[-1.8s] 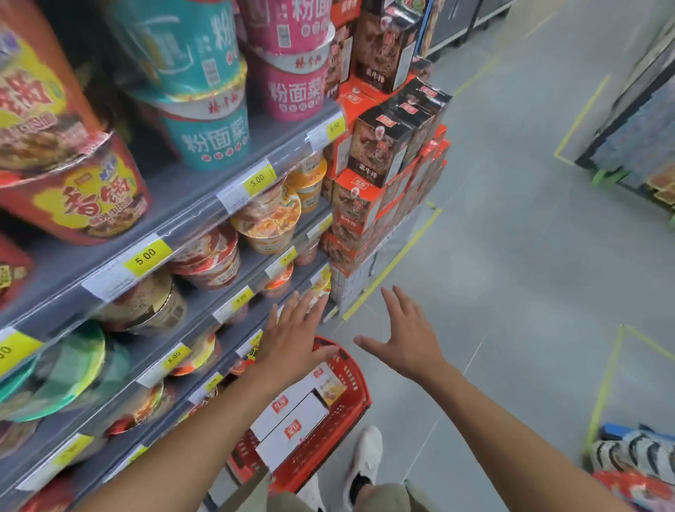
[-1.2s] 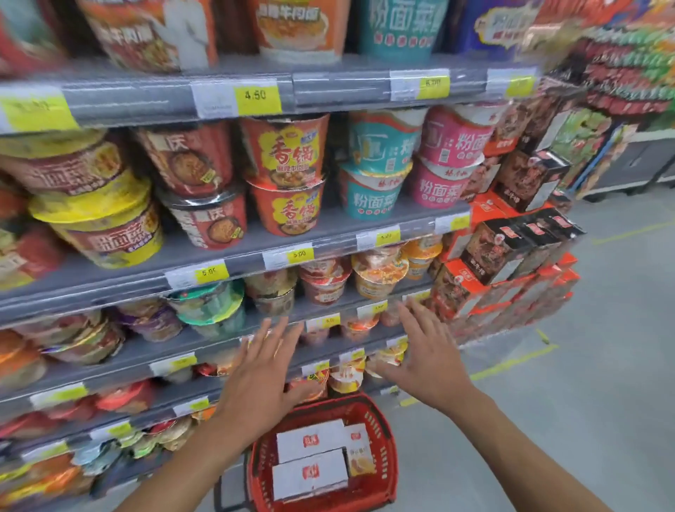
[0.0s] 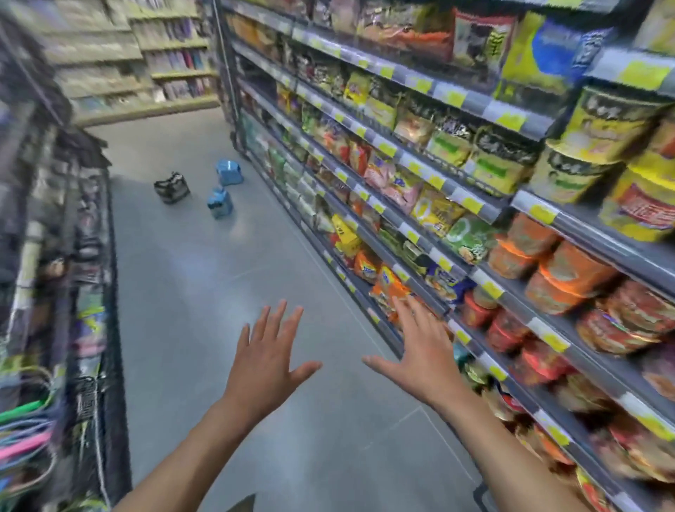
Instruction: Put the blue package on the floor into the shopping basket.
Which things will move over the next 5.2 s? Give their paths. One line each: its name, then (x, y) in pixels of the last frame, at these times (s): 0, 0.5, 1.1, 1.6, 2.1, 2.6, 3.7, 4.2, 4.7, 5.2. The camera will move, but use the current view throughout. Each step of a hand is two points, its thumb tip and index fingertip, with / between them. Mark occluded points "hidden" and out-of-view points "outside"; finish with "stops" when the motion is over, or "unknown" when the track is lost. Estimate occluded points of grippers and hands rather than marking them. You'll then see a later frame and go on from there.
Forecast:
left hand: (313, 361)/(291, 311) (271, 287)/(253, 253) (248, 212)/(226, 196) (198, 169)/(180, 153) (194, 142)/(181, 128) (191, 113)/(178, 102) (169, 116)/(169, 125) (180, 162)/(185, 173) (200, 202)/(211, 202) (198, 200)/(208, 198)
right hand: (359, 353)/(391, 290) (303, 275)/(326, 233) (271, 196)/(282, 169) (219, 153)/(228, 134) (210, 130)/(219, 116) (203, 105)/(208, 95) (188, 106)/(194, 112) (195, 147)/(203, 154) (207, 186)/(213, 194) (207, 183)/(212, 191)

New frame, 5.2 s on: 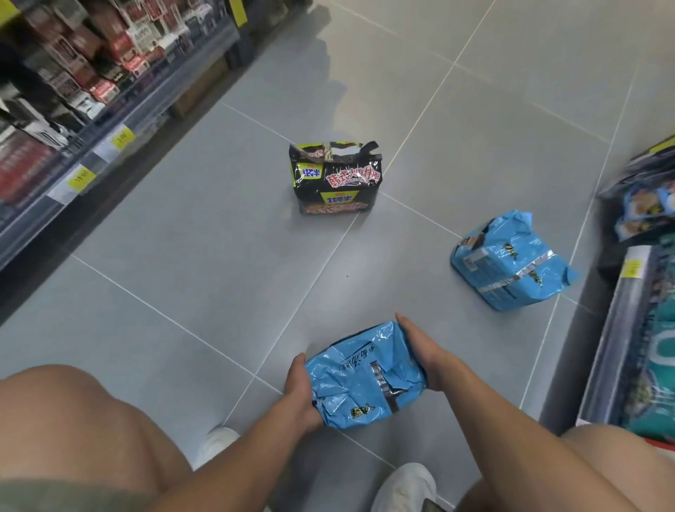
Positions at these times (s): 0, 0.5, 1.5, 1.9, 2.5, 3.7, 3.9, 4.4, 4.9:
blue noodle package: (365, 375) (423, 408) hidden hidden hidden hidden hidden hidden hidden
left hand: (304, 352)/(341, 365) (299, 306)/(413, 409) unknown
right hand: (397, 313)/(376, 357) (600, 284)/(485, 410) unknown

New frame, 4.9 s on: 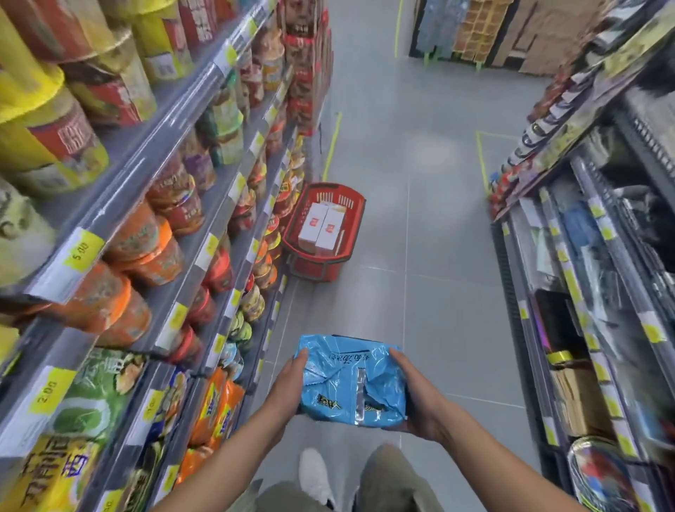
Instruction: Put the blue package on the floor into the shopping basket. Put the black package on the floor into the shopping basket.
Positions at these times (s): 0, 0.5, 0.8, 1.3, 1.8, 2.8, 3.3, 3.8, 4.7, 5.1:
blue noodle package: (351, 381) (352, 287) (345, 243) (343, 207) (341, 196) (336, 178) (338, 186) (338, 186) hidden hidden
left hand: (305, 350)/(318, 357) (321, 237)/(330, 245) (320, 202)/(325, 202) (320, 165)/(323, 168) (328, 156)/(328, 155) (329, 144)/(324, 144) (325, 121)/(313, 112) (324, 119)/(302, 107) (326, 283)/(288, 308) (398, 477)/outside
right hand: (385, 351)/(366, 376) (384, 232)/(369, 259) (364, 193)/(361, 212) (359, 160)/(358, 168) (355, 159)/(355, 169) (340, 144)/(348, 154) (336, 115)/(341, 104) (329, 103)/(316, 96) (323, 264)/(267, 265) (379, 450)/(299, 483)

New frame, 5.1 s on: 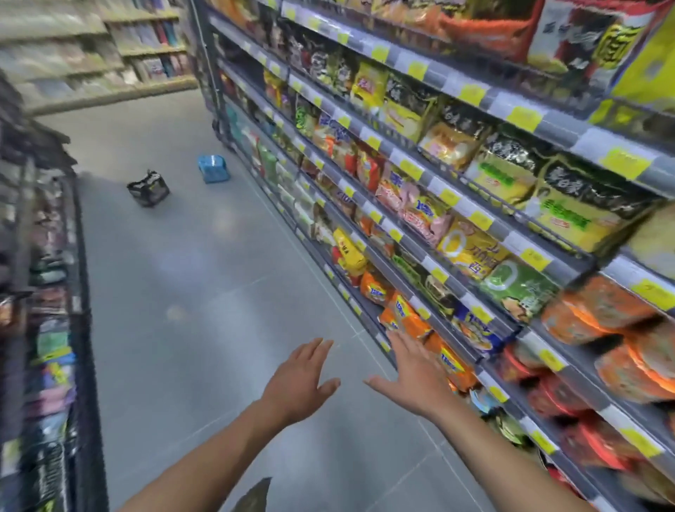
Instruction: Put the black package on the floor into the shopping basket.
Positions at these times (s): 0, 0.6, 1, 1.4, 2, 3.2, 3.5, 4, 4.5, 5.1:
black noodle package: (149, 189) (149, 189) (149, 189) (149, 189) (149, 189) (149, 189) (149, 189) (149, 189) (149, 189) (136, 183)
left hand: (335, 374)/(323, 334) (256, 283)/(238, 263) (215, 227)/(195, 213) (147, 161)/(129, 147) (105, 102)/(90, 91) (79, 63)/(64, 57) (80, 66)/(61, 62) (85, 99)/(68, 104) (107, 168)/(110, 176) (112, 175)/(126, 175)
right hand: (360, 373)/(383, 324) (276, 275)/(292, 244) (237, 219)/(247, 197) (169, 152)/(186, 137) (138, 93)/(151, 78) (107, 57)/(116, 50) (99, 59)/(106, 55) (99, 93)/(105, 95) (125, 153)/(134, 160) (129, 163)/(133, 174)

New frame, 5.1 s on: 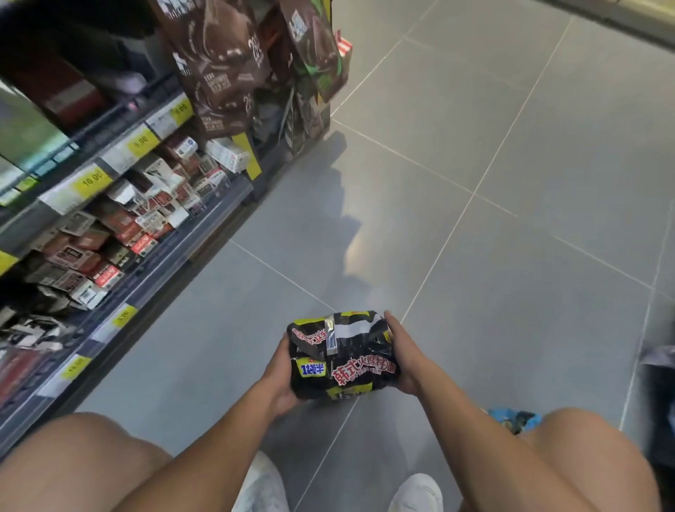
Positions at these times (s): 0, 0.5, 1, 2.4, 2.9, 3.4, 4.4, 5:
black noodle package: (343, 355) (308, 291) hidden hidden hidden hidden hidden hidden
left hand: (297, 322)/(332, 344) outside/(119, 211) unknown
right hand: (383, 309)/(359, 335) outside/(382, 187) unknown

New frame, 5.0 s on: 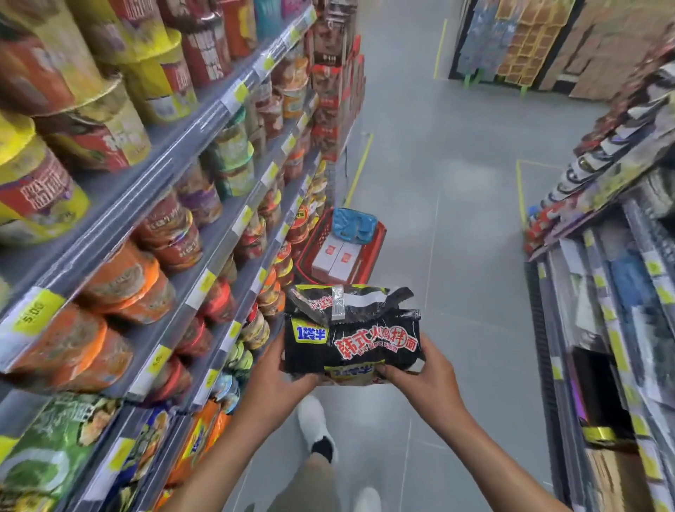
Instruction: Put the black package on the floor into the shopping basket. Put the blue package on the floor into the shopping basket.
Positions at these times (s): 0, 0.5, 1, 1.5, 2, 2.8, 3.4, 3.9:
black noodle package: (352, 335) (350, 260) (344, 252) (337, 240) (343, 239) stops
left hand: (323, 378)/(307, 333) (310, 255)/(314, 236) (328, 229)/(326, 224) (338, 221)/(333, 218) (343, 211)/(334, 202) (337, 181)/(316, 160) (330, 160)/(289, 129) (341, 191)/(291, 178)
right hand: (381, 374)/(393, 334) (357, 231)/(374, 228) (365, 226)/(361, 229) (358, 217)/(364, 225) (354, 202)/(362, 199) (350, 165)/(353, 147) (344, 128)/(324, 104) (341, 168)/(301, 133)

